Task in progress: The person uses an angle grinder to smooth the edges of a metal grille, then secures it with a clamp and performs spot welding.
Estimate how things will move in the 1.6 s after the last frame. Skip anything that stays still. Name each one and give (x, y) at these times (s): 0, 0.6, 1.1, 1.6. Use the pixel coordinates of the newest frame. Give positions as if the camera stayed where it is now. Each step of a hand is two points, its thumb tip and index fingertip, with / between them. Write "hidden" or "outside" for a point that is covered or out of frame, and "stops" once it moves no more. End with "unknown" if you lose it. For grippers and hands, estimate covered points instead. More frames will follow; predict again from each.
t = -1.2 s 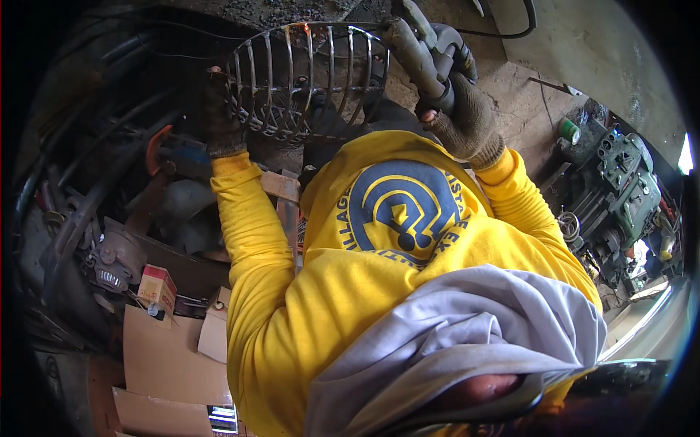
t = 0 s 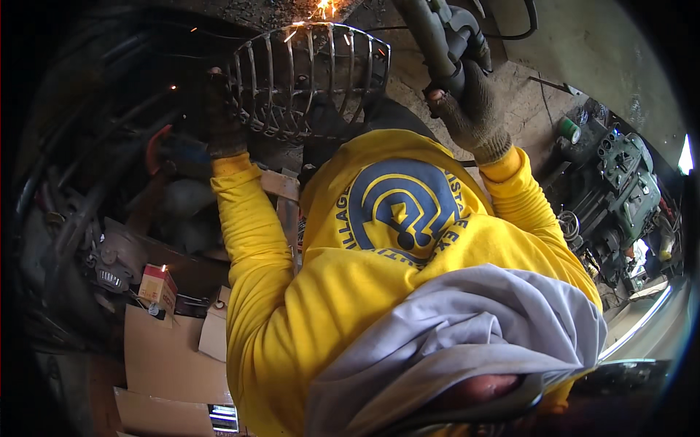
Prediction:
welding electrode holder: (435, 44) hidden hidden (424, 59)
right hand: (426, 97)/(438, 66) (426, 79)/(429, 56) (427, 92)/(429, 54) (423, 109)/(434, 77)

